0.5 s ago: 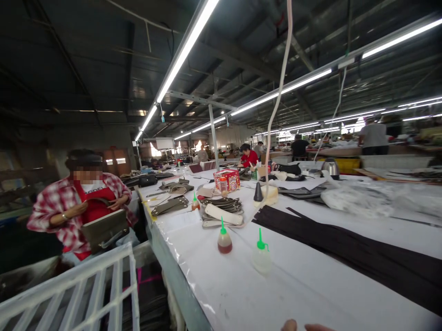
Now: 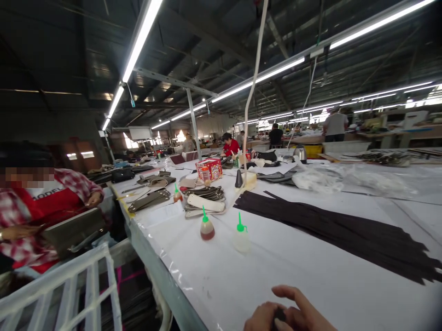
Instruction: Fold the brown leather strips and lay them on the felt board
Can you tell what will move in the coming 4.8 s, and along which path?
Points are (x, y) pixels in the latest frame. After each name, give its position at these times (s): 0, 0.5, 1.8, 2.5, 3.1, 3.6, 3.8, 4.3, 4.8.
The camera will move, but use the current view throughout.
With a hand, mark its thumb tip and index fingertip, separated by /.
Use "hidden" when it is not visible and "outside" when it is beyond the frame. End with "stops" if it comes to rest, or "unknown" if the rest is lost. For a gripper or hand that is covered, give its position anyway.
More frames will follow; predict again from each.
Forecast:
dark brown leather strip: hidden (283, 314) outside outside outside outside stops

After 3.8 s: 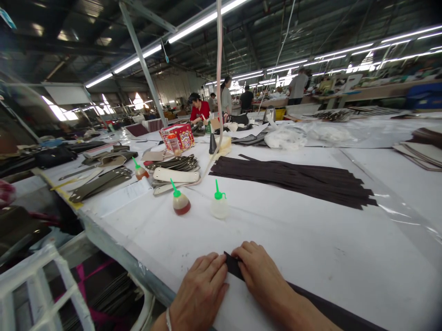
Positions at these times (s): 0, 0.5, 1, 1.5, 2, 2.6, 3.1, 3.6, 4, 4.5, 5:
dark brown leather strip: (318, 303) (317, 303) (316, 303) (315, 302) (311, 298) (334, 311) (353, 317) (367, 325) outside outside outside
left hand: (223, 280)/(231, 268) (218, 269)/(228, 259) (219, 271)/(226, 256) (218, 271)/(227, 257) (212, 264)/(221, 257) (218, 263)/(235, 253) (222, 269)/(241, 258) (221, 273)/(247, 262) (219, 272)/(252, 267) (237, 275)/(261, 271) (242, 272)/(272, 277)
right hand: (244, 261)/(231, 261) (244, 262)/(231, 260) (242, 266)/(229, 263) (242, 270)/(229, 263) (242, 269)/(223, 256) (249, 264)/(238, 266) (256, 277)/(255, 282) (269, 283)/(265, 287) (283, 289)/(280, 297) (293, 295)/(287, 300) (319, 309)/(313, 317)

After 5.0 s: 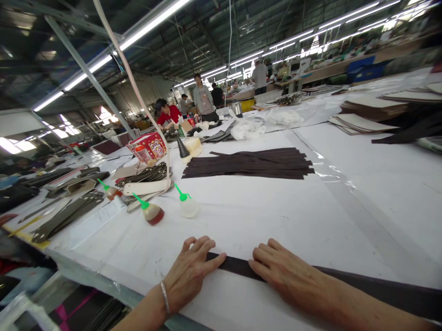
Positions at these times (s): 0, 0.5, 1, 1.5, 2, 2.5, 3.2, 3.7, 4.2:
dark brown leather strip: (325, 274) (331, 277) (338, 279) (356, 290) (344, 291) (342, 295) (350, 301) (373, 308) (391, 314)
left hand: (203, 259)/(228, 256) (206, 274)/(226, 255) (245, 272)/(260, 258) (245, 282)/(262, 262) (242, 284)/(274, 264) (241, 285)/(282, 268) (314, 310)/(348, 291) (313, 303)/(363, 294) (327, 304)/(379, 300)
right hand: (263, 269)/(258, 277) (264, 269)/(260, 276) (263, 273)/(261, 277) (286, 278)/(288, 285) (312, 285)/(311, 294) (354, 295)/(357, 311) (385, 307)/(392, 321) outside/(425, 326) outside

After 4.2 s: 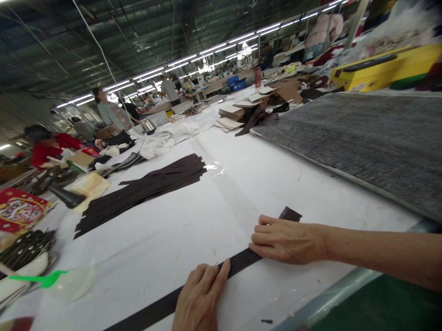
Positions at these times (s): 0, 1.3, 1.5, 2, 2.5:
dark brown leather strip: (232, 266) (239, 261) (242, 259) (252, 254) (244, 262)
left hand: (207, 288)/(228, 259) (238, 266)/(259, 252) (243, 263)/(266, 241) (253, 259)/(270, 255) (255, 263)/(270, 245)
right hand: (259, 249)/(256, 251) (306, 230)/(298, 233) (310, 229)/(297, 230) (323, 227)/(308, 226) (316, 220)/(290, 216)

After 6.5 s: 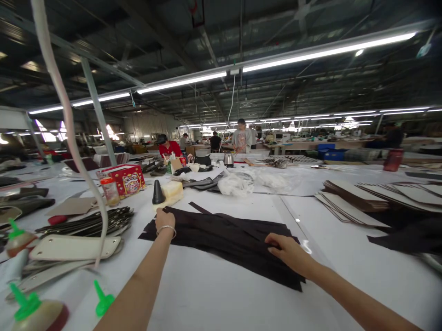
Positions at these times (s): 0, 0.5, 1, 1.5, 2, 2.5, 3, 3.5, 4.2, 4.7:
dark brown leather strip: (221, 230) (221, 222) (225, 221) (219, 223) hidden hidden hidden hidden hidden hidden
left hand: (172, 207)/(167, 206) (205, 208)/(201, 205) (226, 219)/(225, 212) (190, 214)/(186, 210) (204, 224)/(205, 215) (208, 232)/(205, 221) unknown
right hand: (272, 248)/(267, 246) (237, 221)/(239, 219) (235, 221)/(229, 222) (248, 229)/(238, 233) (246, 240)/(237, 236) (256, 249)/(250, 246) unknown

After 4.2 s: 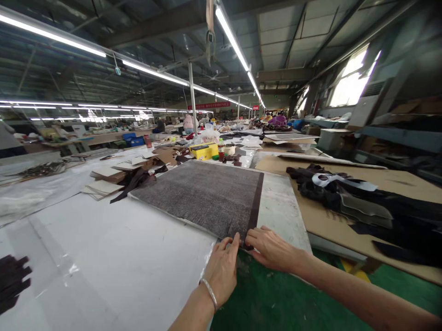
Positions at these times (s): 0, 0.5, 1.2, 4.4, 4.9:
dark brown leather strip: (256, 202) (257, 202) (257, 201) (208, 223) hidden
left hand: (233, 260)/(240, 233) (230, 264)/(239, 236) (236, 261)/(247, 246) unknown
right hand: (255, 250)/(251, 249) (256, 244)/(255, 249) (256, 238)/(255, 241) (101, 186)/(94, 191) unknown

